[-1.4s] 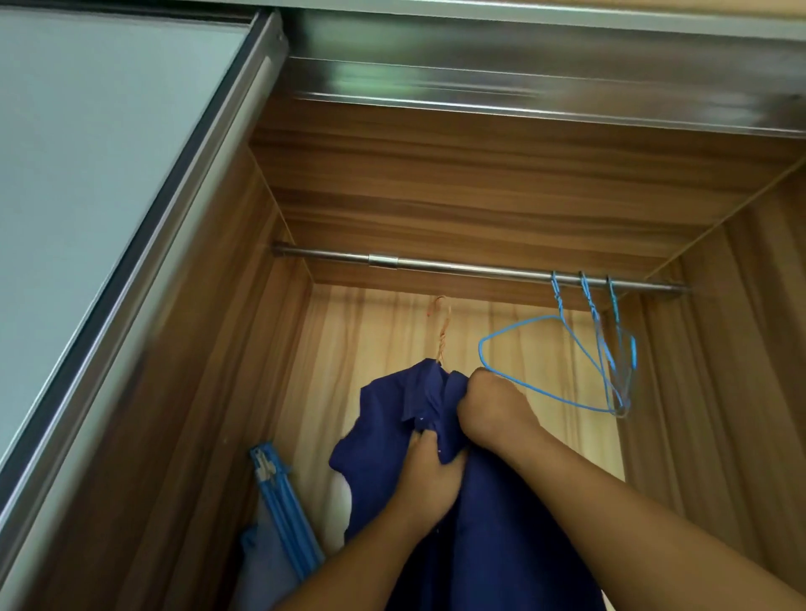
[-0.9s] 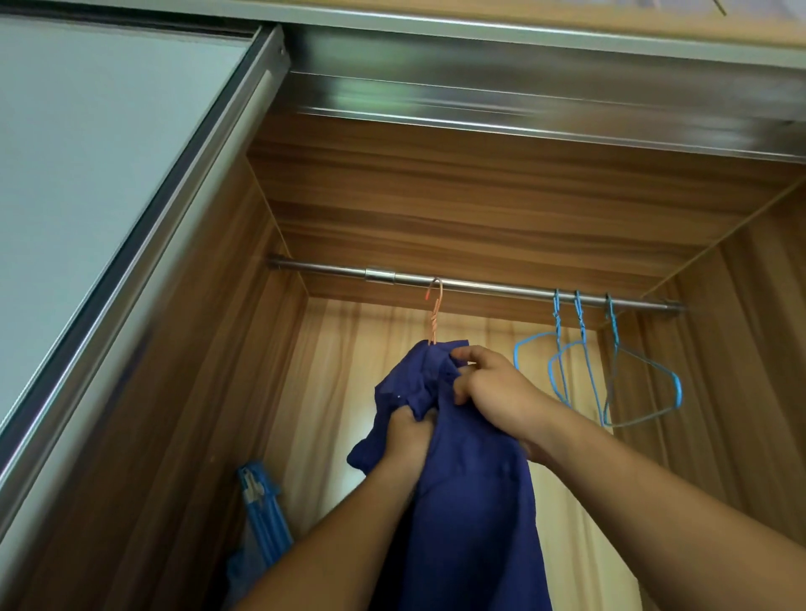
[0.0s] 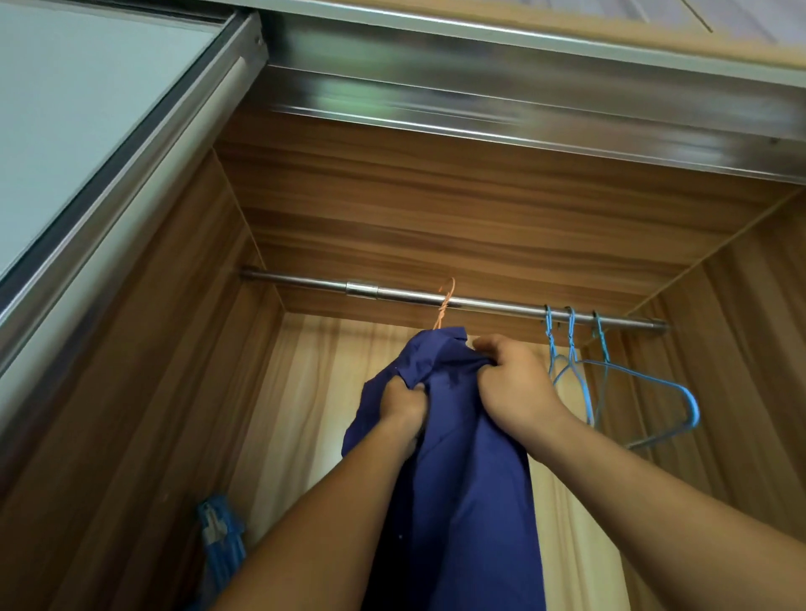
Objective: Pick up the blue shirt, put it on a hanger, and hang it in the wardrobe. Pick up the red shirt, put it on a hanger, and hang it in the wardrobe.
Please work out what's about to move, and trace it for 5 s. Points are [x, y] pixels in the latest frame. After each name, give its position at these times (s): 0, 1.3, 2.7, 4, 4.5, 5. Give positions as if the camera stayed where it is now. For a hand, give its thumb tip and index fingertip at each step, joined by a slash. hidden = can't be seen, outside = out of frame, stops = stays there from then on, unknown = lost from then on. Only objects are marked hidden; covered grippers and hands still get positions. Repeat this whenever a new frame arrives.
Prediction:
blue short-sleeved shirt: [456, 472] [494, 531] [349, 600] hidden hidden hidden
orange hanger: [441, 319] [443, 322] [389, 317] hidden hidden hidden
left hand: [417, 390]/[424, 389] [399, 555]/[403, 580] outside unknown
right hand: [493, 375]/[460, 350] [543, 359]/[541, 366] [387, 492]/[393, 491] unknown

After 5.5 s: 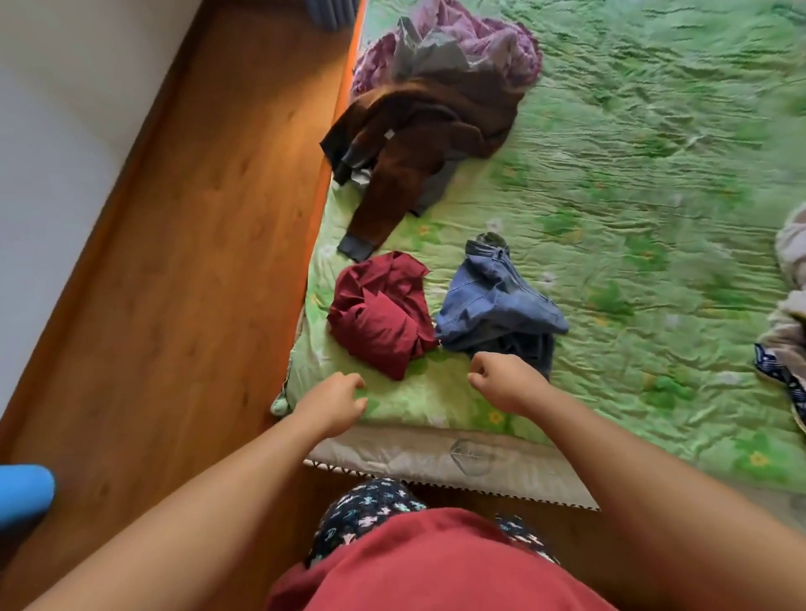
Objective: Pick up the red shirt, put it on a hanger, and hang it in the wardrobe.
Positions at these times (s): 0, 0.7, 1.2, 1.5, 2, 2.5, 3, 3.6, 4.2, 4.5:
red shirt: [382, 312] [378, 293] [377, 297] [371, 305] [391, 264] [460, 238] [487, 182] [414, 195] [415, 207] [416, 216]
left hand: [365, 397]/[362, 383] [356, 334]/[353, 320] [367, 337]/[360, 328] [372, 316]/[371, 314] [393, 206]/[397, 205] [412, 235]/[412, 237] [402, 152]/[409, 146] [396, 82]/[409, 83] [347, 101]/[336, 134] [269, 134]/[253, 112]
right hand: [470, 373]/[475, 377] [413, 330]/[417, 327] [394, 328]/[388, 327] [386, 328]/[394, 333] [420, 205]/[420, 234] [486, 158]/[464, 156] [516, 52]/[474, 65] [405, 136]/[411, 76] [506, 40]/[501, 23] [514, 12]/[524, 15]

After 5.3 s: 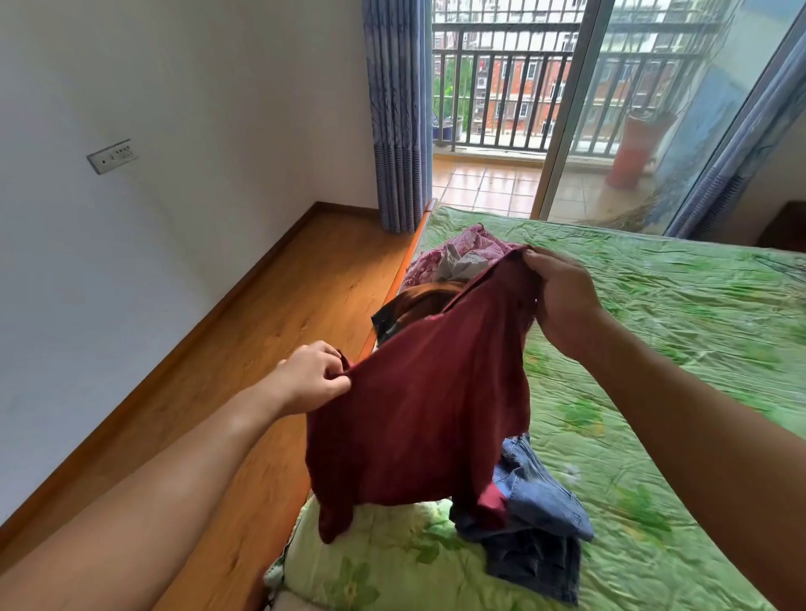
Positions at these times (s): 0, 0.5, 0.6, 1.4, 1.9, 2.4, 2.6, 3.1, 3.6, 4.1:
red shirt: [426, 403] [465, 418] [468, 408] [432, 396] [425, 396] [434, 351] [440, 343] [501, 363] [675, 495] outside
left hand: [351, 380]/[342, 389] [441, 337]/[449, 342] [421, 322]/[424, 332] [406, 349]/[412, 300] [319, 283]/[333, 286] [266, 231]/[289, 236] [280, 231]/[301, 233] [399, 270]/[412, 275] [583, 336]/[637, 352] outside
right hand: [520, 259]/[508, 254] [492, 261]/[486, 265] [504, 261]/[507, 276] [515, 254]/[505, 243] [530, 286]/[505, 269] [618, 217]/[611, 206] [618, 219]/[609, 219] [733, 318]/[726, 315] outside unknown

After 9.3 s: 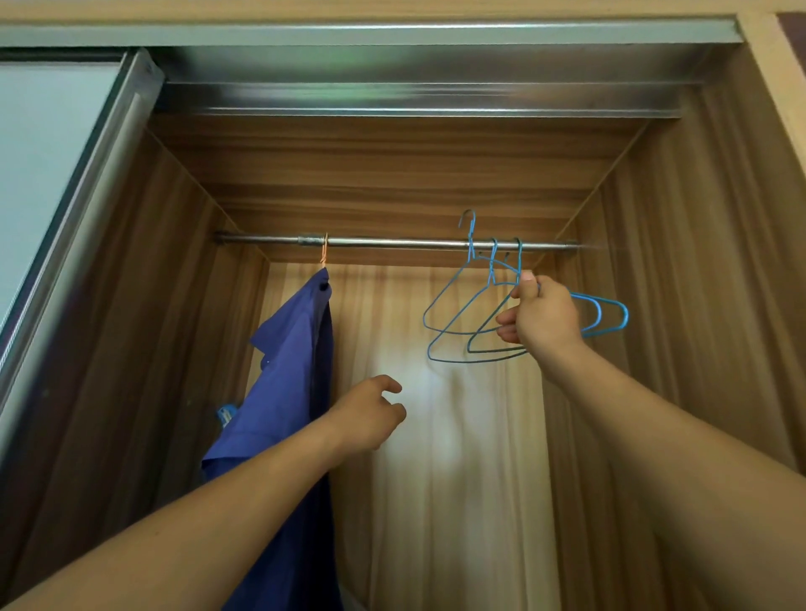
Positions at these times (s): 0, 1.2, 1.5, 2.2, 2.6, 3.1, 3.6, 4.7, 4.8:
blue wire hanger: [472, 297] outside outside outside outside outside outside outside outside
left hand: [398, 405]/[401, 385] outside outside outside outside outside outside outside outside
right hand: [528, 270]/[512, 295] outside outside outside outside outside outside outside outside

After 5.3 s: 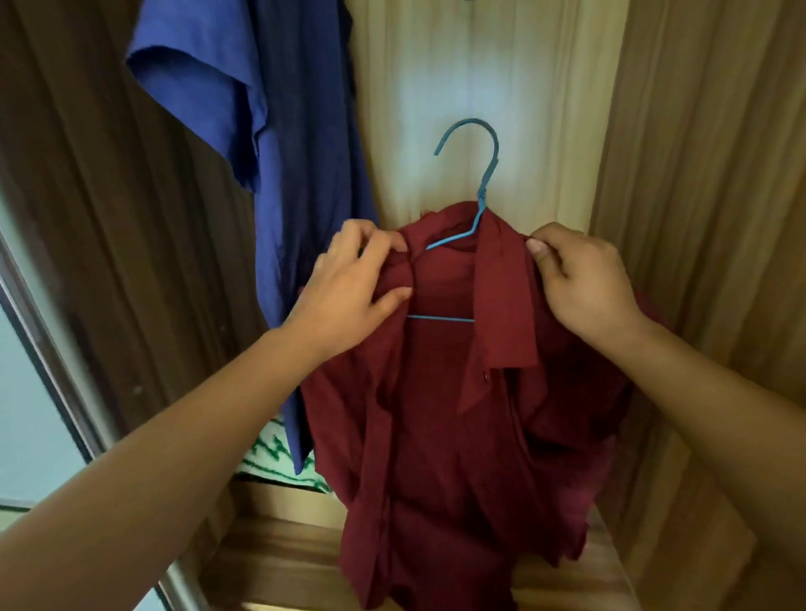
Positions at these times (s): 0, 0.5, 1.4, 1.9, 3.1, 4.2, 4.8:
red shirt: [460, 403] [461, 400] [477, 331] [422, 309] [417, 328] [536, 292] [532, 214]
blue wire hanger: [469, 271] [465, 260] [400, 199] [385, 170] [376, 189] [507, 139] [520, 86]
left hand: [407, 293]/[402, 249] [426, 237]/[432, 228] [350, 176]/[357, 163] [345, 138]/[351, 126] [339, 167]/[350, 152] [469, 139]/[486, 64] [437, 74]/[439, 62]
right hand: [535, 241]/[533, 252] [532, 321]/[561, 302] [639, 155]/[662, 208] [543, 304]/[526, 305] [623, 191]/[628, 163] [573, 74]/[589, 89] [617, 4]/[626, 23]

